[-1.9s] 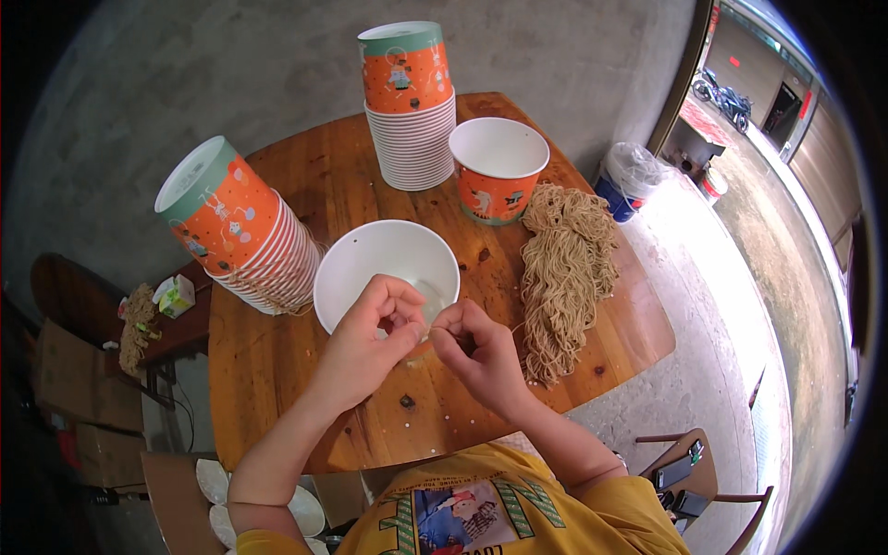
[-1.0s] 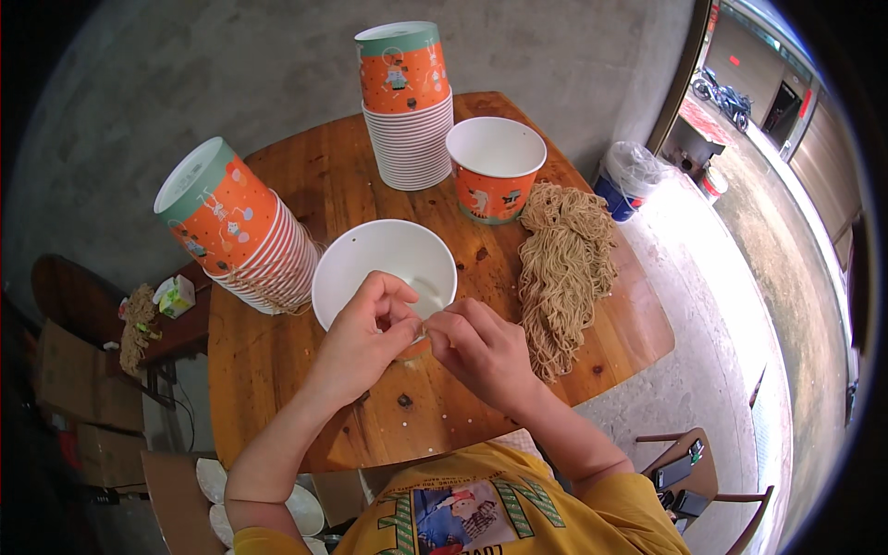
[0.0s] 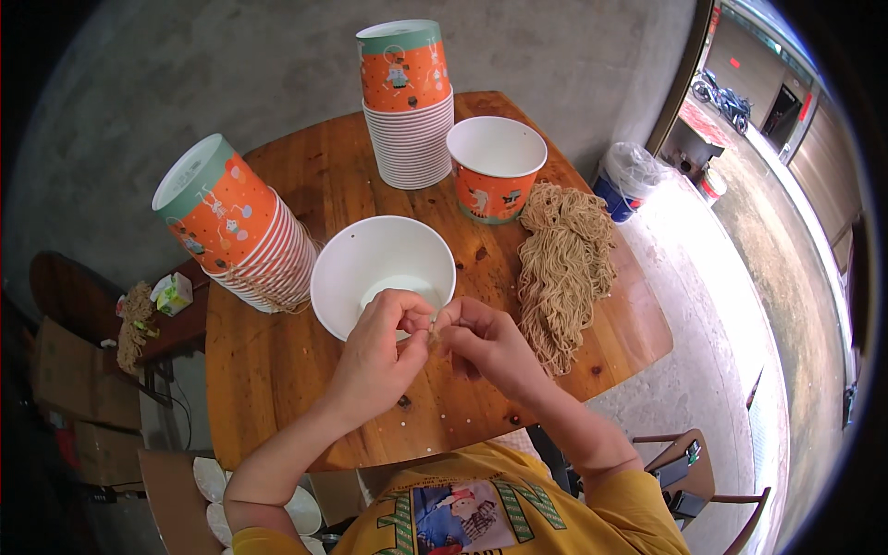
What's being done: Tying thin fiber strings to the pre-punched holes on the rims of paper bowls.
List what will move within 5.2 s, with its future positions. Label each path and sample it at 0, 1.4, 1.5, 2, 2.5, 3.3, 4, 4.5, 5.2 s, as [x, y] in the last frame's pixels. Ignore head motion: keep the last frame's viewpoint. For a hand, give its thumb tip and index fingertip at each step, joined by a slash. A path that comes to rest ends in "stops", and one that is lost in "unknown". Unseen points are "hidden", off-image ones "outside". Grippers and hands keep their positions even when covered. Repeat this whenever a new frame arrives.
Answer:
orange and white paper bowl: [383, 277] [384, 276] [383, 277] [385, 281] [397, 281] [428, 277] [426, 281] [376, 316] [372, 316]
thin tan fiber string: [433, 325] [421, 350] [421, 351] [429, 367] [426, 385] [410, 392] [424, 429] [445, 287] [453, 291]
left hand: [421, 337]/[421, 312] [407, 326]/[418, 310] [410, 330]/[419, 311] [376, 364]/[372, 355] [415, 359]/[431, 362] [402, 345]/[416, 349] [478, 380]/[473, 341] [319, 323]/[308, 327] [481, 401]/[462, 383]
right hand: [443, 330]/[440, 337] [427, 358]/[430, 367] [425, 361]/[429, 369] [429, 398]/[418, 404] [421, 413]/[411, 413] [410, 431]/[413, 424] [437, 514]/[425, 506] [514, 279]/[514, 315] [504, 290]/[500, 310]

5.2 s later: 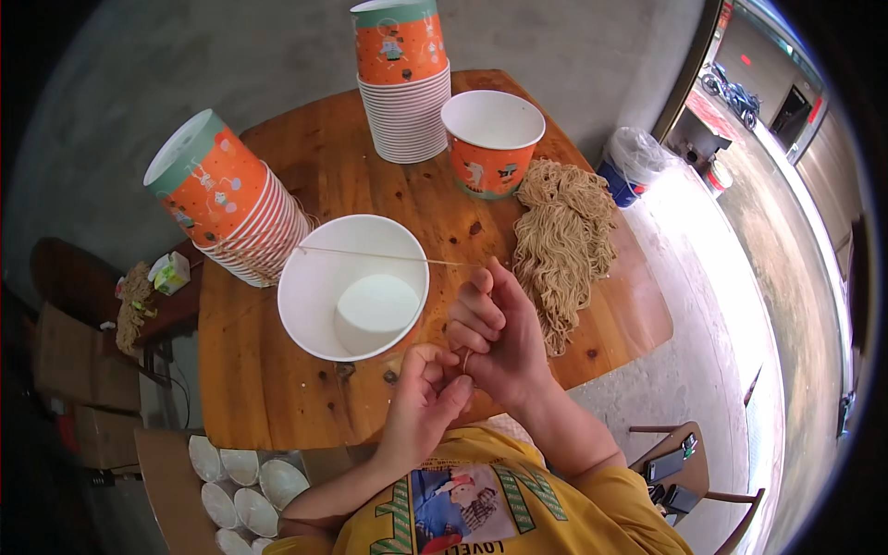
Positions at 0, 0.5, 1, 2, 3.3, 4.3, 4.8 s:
thin tan fiber string: [441, 262] [446, 260] [446, 257] [428, 256] [413, 251] [379, 251] [364, 264]
left hand: [468, 380]/[449, 360] [464, 361]/[467, 367] [432, 392]/[435, 406] [390, 355]/[387, 341] [396, 328]/[387, 329] [412, 313]/[418, 294] [428, 300]/[428, 304]
right hand: [495, 263]/[488, 283] [493, 265]/[483, 291] [482, 265]/[460, 287] [438, 357]/[452, 349] [417, 335]/[427, 326] [420, 302]/[417, 304] [438, 312]/[433, 298]

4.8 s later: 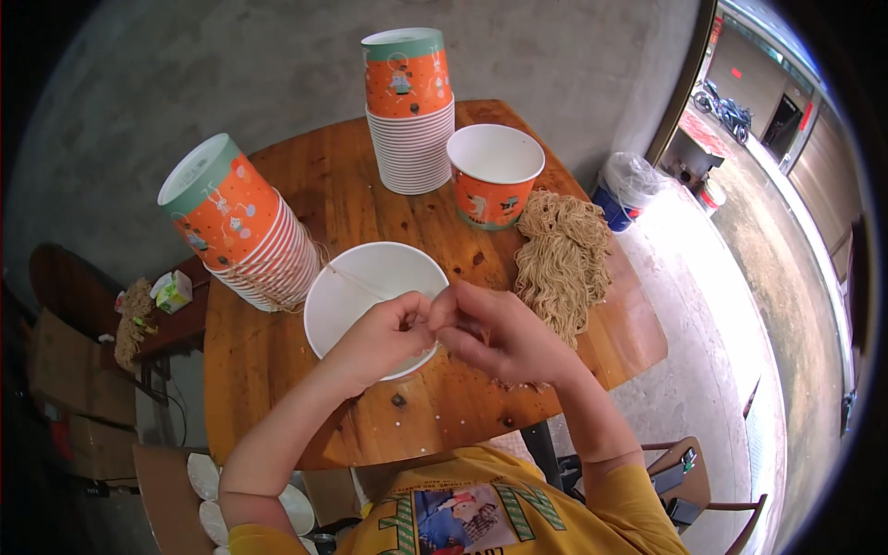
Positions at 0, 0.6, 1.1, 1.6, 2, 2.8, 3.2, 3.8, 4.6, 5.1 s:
thin tan fiber string: [377, 293] [401, 289] [364, 298] [374, 292] [373, 300] [383, 303] [379, 303] [375, 299] [383, 301] [385, 302]
left hand: [436, 327]/[436, 330] [441, 326]/[444, 334] [443, 324]/[448, 328] [430, 330]/[437, 315] [433, 337]/[437, 317] [429, 342]/[426, 333] [431, 340]/[425, 333] [435, 340]/[426, 308] [442, 342]/[438, 306] [442, 343]/[444, 309]
right hand: [448, 338]/[443, 325] [462, 325]/[464, 311] [439, 357]/[442, 347] [445, 352]/[448, 340] [445, 340]/[454, 328] [452, 345]/[460, 343] [448, 351]/[458, 346] [455, 332]/[457, 332] [465, 349]/[467, 341] [463, 344]/[464, 336]

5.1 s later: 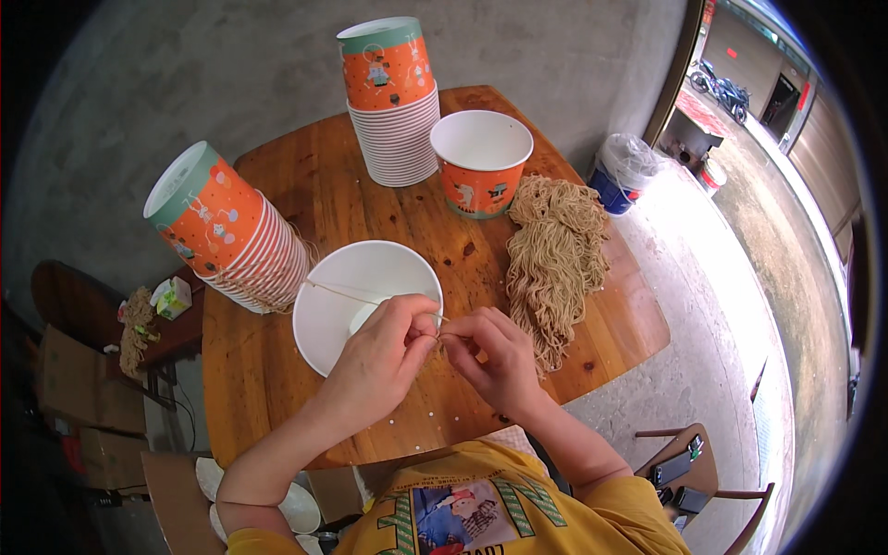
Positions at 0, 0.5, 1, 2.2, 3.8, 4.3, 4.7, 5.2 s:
orange and white paper bowl: [368, 305] [365, 306] [368, 300] [352, 306] [384, 302] [447, 321] [436, 305] [118, 330]
thin tan fiber string: [368, 301] [366, 302] [362, 297] [410, 332] [400, 314] [451, 326] [490, 294] [222, 170]
left hand: [427, 341]/[428, 306] [421, 341]/[420, 323] [403, 336]/[405, 335] [393, 327]/[399, 320] [395, 367]/[403, 365] [379, 357]/[385, 358] [364, 347]/[365, 331] [280, 449]/[119, 345]
right hand: [451, 341]/[451, 333] [448, 335]/[448, 335] [449, 343]/[447, 340] [430, 376]/[435, 376] [433, 445]/[425, 439] [410, 435]/[379, 425] [489, 374]/[484, 346] [364, 187]/[392, 207]

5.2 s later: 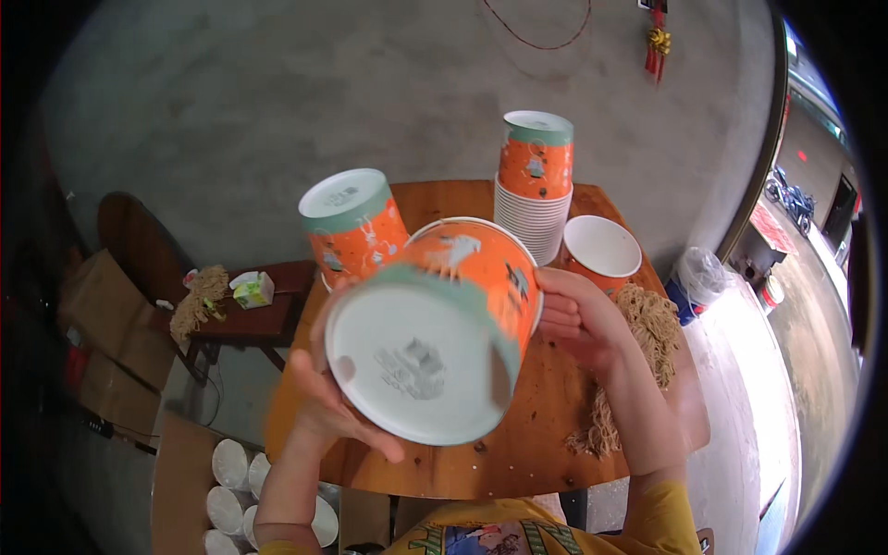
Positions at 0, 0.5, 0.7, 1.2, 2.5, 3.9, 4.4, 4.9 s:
orange and white paper bowl: [437, 326] [331, 180] [327, 178] [347, 206] [357, 230] stops
orange and white paper bowl: [599, 254] [599, 254] [599, 254] [599, 254] [599, 254] [517, 338] stops
thin tan fiber string: [451, 219] [414, 206] [402, 195] [404, 247] [402, 302] hidden hidden hidden
left hand: [414, 460]/[306, 326] [337, 229]/[241, 149] [327, 205]/[256, 140] [331, 216]/[285, 160] [344, 300]/[321, 265] [500, 385]/[508, 376] [503, 398]/[514, 379] [572, 429]/[569, 396]
right hand: [544, 271]/[560, 293] [436, 163]/[426, 166] [417, 171]/[406, 167] [401, 228]/[394, 224] [413, 282]/[420, 273] [611, 360]/[608, 349] [599, 372]/[596, 366] [585, 409]/[586, 400]

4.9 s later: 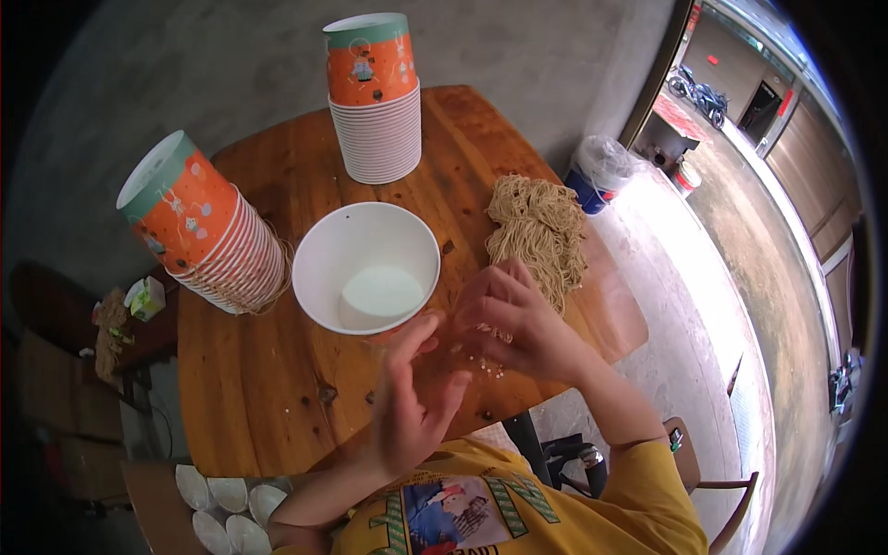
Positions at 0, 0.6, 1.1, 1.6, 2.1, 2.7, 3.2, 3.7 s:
thin tan fiber string: [461, 340] [451, 355] [422, 365] [396, 374] [395, 379] [403, 367] [417, 338] [416, 334]
left hand: [458, 369]/[439, 329] [419, 383]/[434, 378] [392, 380]/[393, 396] [389, 372]/[390, 390] [396, 384]/[380, 379] [380, 385]/[384, 371] [382, 340]/[385, 323] [393, 342]/[396, 322]
right hand: [472, 338]/[469, 327] [466, 326]/[463, 316] [472, 342]/[467, 325] [405, 382]/[408, 372] [409, 379]/[408, 378] [410, 367]/[410, 372] [416, 343]/[428, 342] [417, 339]/[434, 335]

